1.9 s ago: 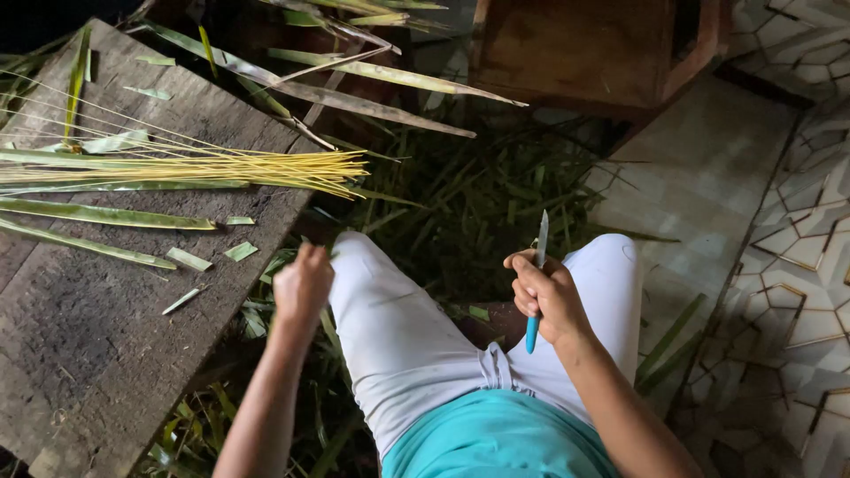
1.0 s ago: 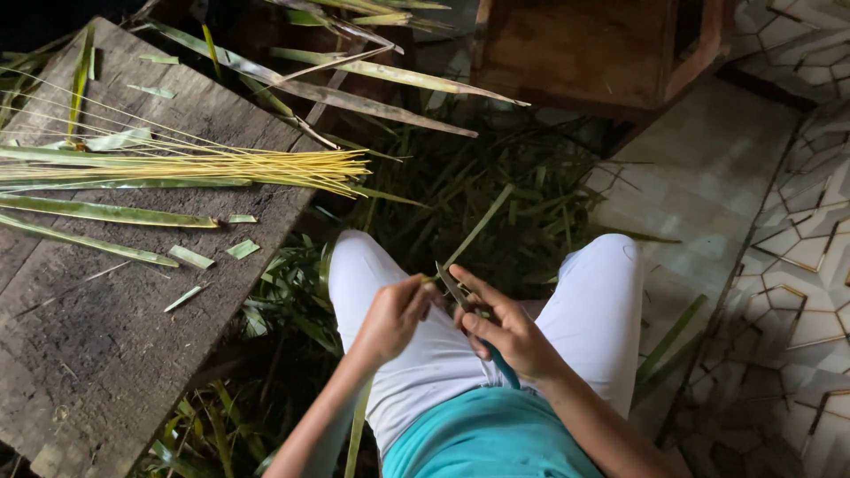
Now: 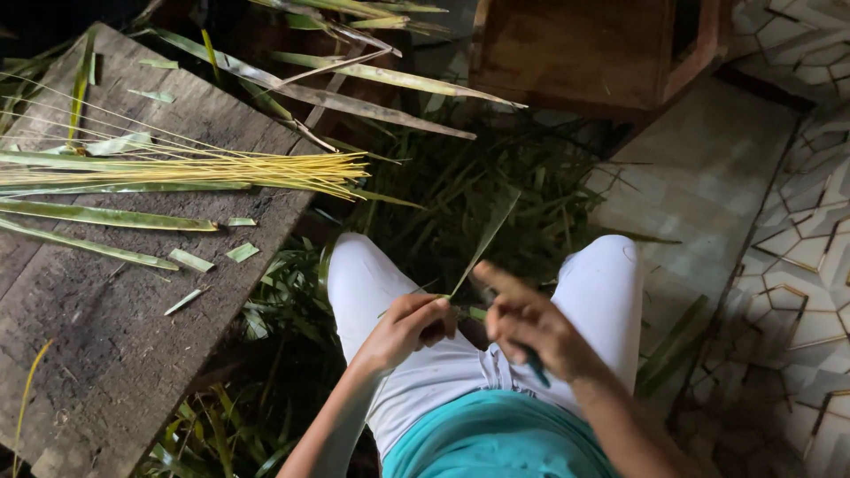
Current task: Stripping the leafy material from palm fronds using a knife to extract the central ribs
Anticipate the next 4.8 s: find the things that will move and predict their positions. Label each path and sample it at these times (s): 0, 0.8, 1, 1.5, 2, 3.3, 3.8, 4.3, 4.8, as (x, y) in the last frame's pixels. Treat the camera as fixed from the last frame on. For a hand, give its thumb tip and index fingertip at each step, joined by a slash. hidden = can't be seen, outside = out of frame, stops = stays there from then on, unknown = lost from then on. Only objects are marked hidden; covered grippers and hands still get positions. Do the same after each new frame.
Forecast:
knife with teal handle: (514, 329) (577, 266) (512, 326) (515, 313) (512, 327) (478, 334) (492, 321) (499, 310) (540, 277)
green palm leaflet with rib: (444, 301) (436, 315) (439, 303) (446, 308) (439, 299) (452, 308) (462, 296) (446, 290) (445, 297)
left hand: (444, 301)/(450, 337) (436, 321)/(438, 352) (444, 311)/(437, 318) (442, 314)/(440, 311) (436, 306)/(436, 299) (447, 295)/(447, 311) (450, 313)/(459, 297) (437, 303)/(447, 286) (434, 311)/(441, 295)
right hand: (499, 325)/(484, 269) (576, 247)/(560, 215) (491, 319)/(481, 265) (506, 305)/(487, 269) (500, 324)/(485, 266) (468, 328)/(467, 336) (486, 308)/(478, 292) (493, 296)/(479, 259) (533, 256)/(523, 238)

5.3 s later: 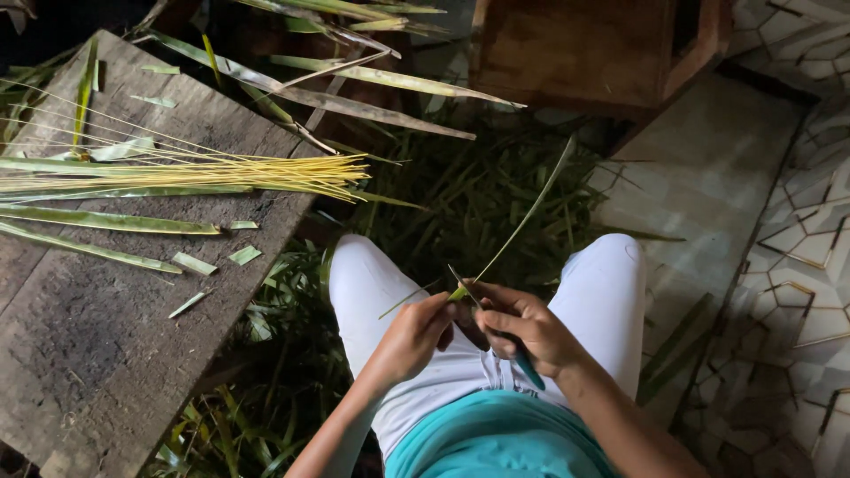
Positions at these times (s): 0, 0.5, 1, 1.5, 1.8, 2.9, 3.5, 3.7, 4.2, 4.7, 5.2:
knife with teal handle: (495, 327) (551, 293) (540, 291) (504, 325) (554, 290) (485, 333) (498, 329) (513, 307) (496, 319) (549, 284) (543, 290)
green palm leaflet with rib: (457, 295) (445, 298) (449, 299) (454, 304) (446, 298) (477, 298) (470, 297) (467, 301) (464, 289) (454, 298) (458, 302)
left hand: (456, 310)/(453, 331) (442, 314)/(443, 323) (429, 318)/(439, 278) (448, 322)/(462, 310) (438, 317)/(445, 290) (464, 305)/(467, 319) (468, 324)/(468, 311) (456, 320)/(458, 306) (452, 307)/(457, 294) (448, 315)/(447, 313) (453, 320)/(454, 343)
right hand: (485, 314)/(468, 284) (536, 268)/(522, 230) (536, 269)/(517, 239) (493, 313)/(475, 276) (553, 276)/(530, 233) (471, 327)/(462, 324) (487, 319)/(472, 295) (504, 308)/(500, 266) (486, 308)/(473, 271) (543, 262)/(527, 237) (531, 269)/(516, 260)

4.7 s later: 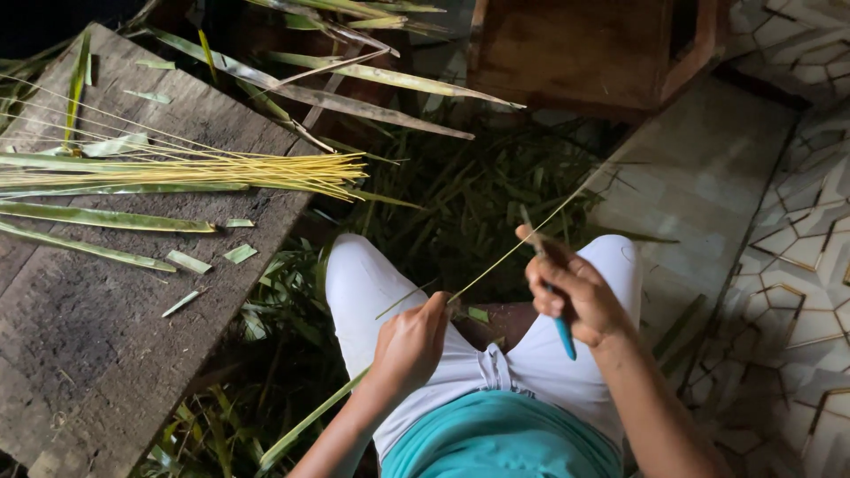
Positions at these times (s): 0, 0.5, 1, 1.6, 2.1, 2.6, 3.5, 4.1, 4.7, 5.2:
knife with teal handle: (549, 284) (542, 290) (504, 325) (499, 331) (543, 307) (566, 275) (486, 329) (497, 327) (549, 262) (505, 309)
green palm leaflet with rib: (453, 297) (457, 302) (470, 289) (477, 287) (465, 304) (465, 300) (495, 269) (503, 261) (484, 266) (496, 251)
left hand: (447, 315)/(446, 313) (452, 320)/(453, 343) (448, 310)/(457, 285) (453, 318)/(449, 318) (447, 323)/(448, 345) (447, 324)/(443, 349) (466, 301)/(467, 312) (468, 302)/(472, 314) (453, 311)/(447, 316) (469, 296)/(470, 290)
right hand: (542, 261)/(526, 237) (531, 269)/(515, 259) (495, 309)/(478, 282) (489, 327)/(473, 284) (531, 290)/(508, 249) (561, 256)/(547, 222) (479, 322)/(469, 307) (487, 318)/(474, 291) (547, 256)/(544, 243) (495, 295)/(486, 280)

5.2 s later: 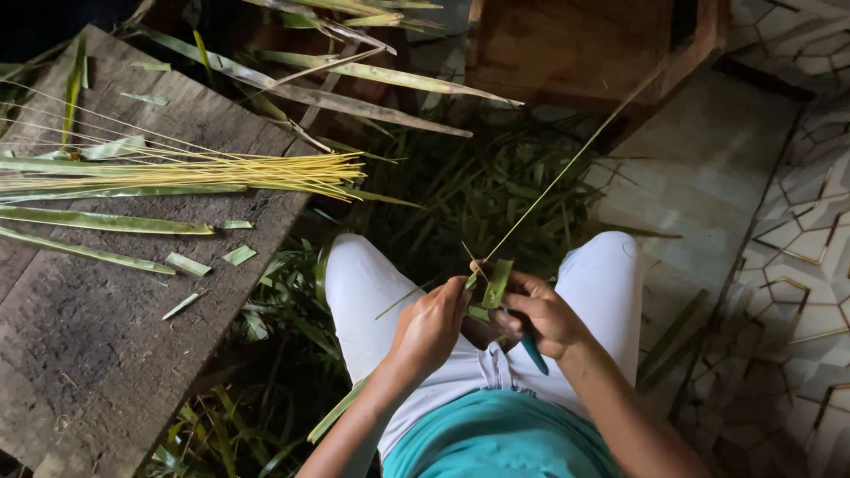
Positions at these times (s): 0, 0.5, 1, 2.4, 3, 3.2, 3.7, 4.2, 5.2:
knife with teal handle: (506, 308) (503, 311) (530, 296) (502, 321) (520, 314) (504, 329) (561, 282) (540, 293) (487, 330)
green palm leaflet with rib: (497, 250) (497, 247) (492, 253) (487, 262) (494, 261) (501, 259) (499, 252) (507, 250) (516, 251)
left hand: (469, 295)/(470, 289) (461, 290)/(460, 301) (456, 298)/(464, 305) (447, 307)/(447, 297) (451, 307)/(453, 320) (452, 303)/(459, 323) (442, 309)/(447, 326) (454, 311)/(451, 311) (466, 298)/(473, 312)
right hand: (496, 294)/(486, 279) (488, 296)/(480, 275) (512, 269)/(502, 257) (491, 306)/(479, 270) (503, 294)/(491, 297) (494, 318)/(476, 281) (548, 263)/(530, 223) (527, 265)/(517, 263) (477, 322)/(466, 308)

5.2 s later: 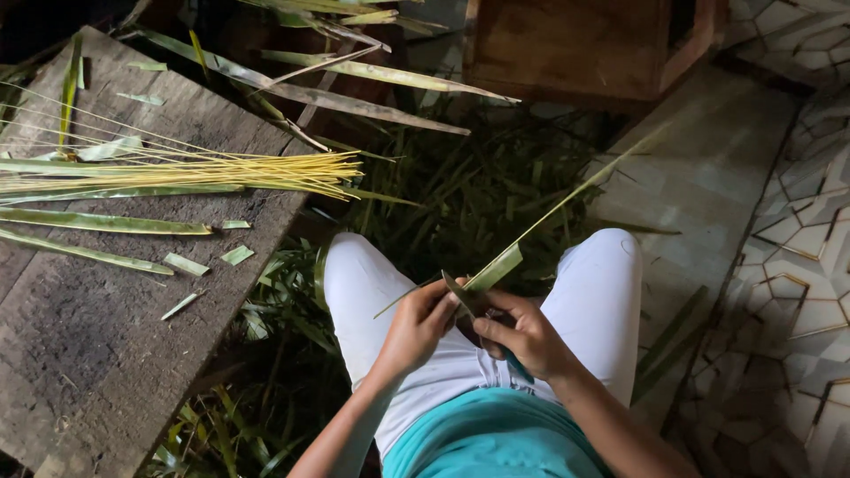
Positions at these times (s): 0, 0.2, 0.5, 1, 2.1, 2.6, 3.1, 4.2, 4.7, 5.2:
knife with teal handle: (485, 328) (489, 330) (498, 317) (536, 266) (503, 319) (497, 327) (518, 314) (541, 279) (506, 327) (524, 317)
green palm leaflet with rib: (513, 248) (513, 243) (517, 231) (508, 209) (511, 226) (518, 217) (508, 215) (519, 227) (520, 227) (517, 220)
left hand: (463, 297)/(470, 310) (451, 296)/(460, 307) (461, 312)/(465, 300) (443, 300)/(446, 299) (451, 311)/(456, 328) (449, 305)/(456, 325) (438, 307)/(443, 332) (430, 329)/(427, 328) (443, 315)/(446, 339) (438, 318)/(443, 338)
right hand: (474, 320)/(464, 306) (473, 322)/(461, 301) (485, 310)/(476, 284) (527, 249)/(531, 206) (487, 305)/(473, 283) (485, 316)/(469, 289) (497, 293)/(487, 287) (536, 263)/(515, 231) (493, 316)/(475, 292) (502, 294)/(494, 293)

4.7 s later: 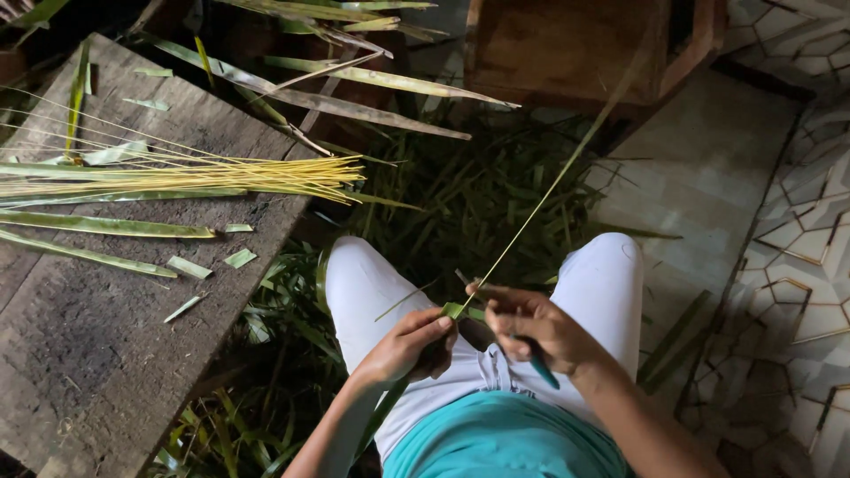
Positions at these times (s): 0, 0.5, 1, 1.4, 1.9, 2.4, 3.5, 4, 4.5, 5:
knife with teal handle: (507, 329) (526, 320) (559, 289) (527, 294) (488, 331) (498, 329) (492, 313) (547, 271) (517, 303) (503, 323)
green palm leaflet with rib: (522, 230) (520, 223) (534, 216) (544, 213) (555, 193) (555, 193) (543, 174) (546, 201) (541, 194) (549, 175)
left hand: (445, 317)/(448, 341) (440, 319)/(444, 339) (441, 325)/(442, 334) (449, 318)/(452, 311) (461, 308)/(461, 309) (464, 302)/(471, 318) (456, 299)/(454, 299) (445, 312)/(446, 308) (455, 308)/(461, 317) (452, 305)/(458, 316)
right hand: (494, 318)/(477, 294) (504, 296)/(496, 295) (548, 271)/(530, 230) (516, 278)/(506, 262) (474, 319)/(467, 302) (487, 320)/(476, 309) (480, 305)/(469, 271) (539, 252)/(530, 235) (505, 283)/(495, 276) (494, 309)/(477, 280)

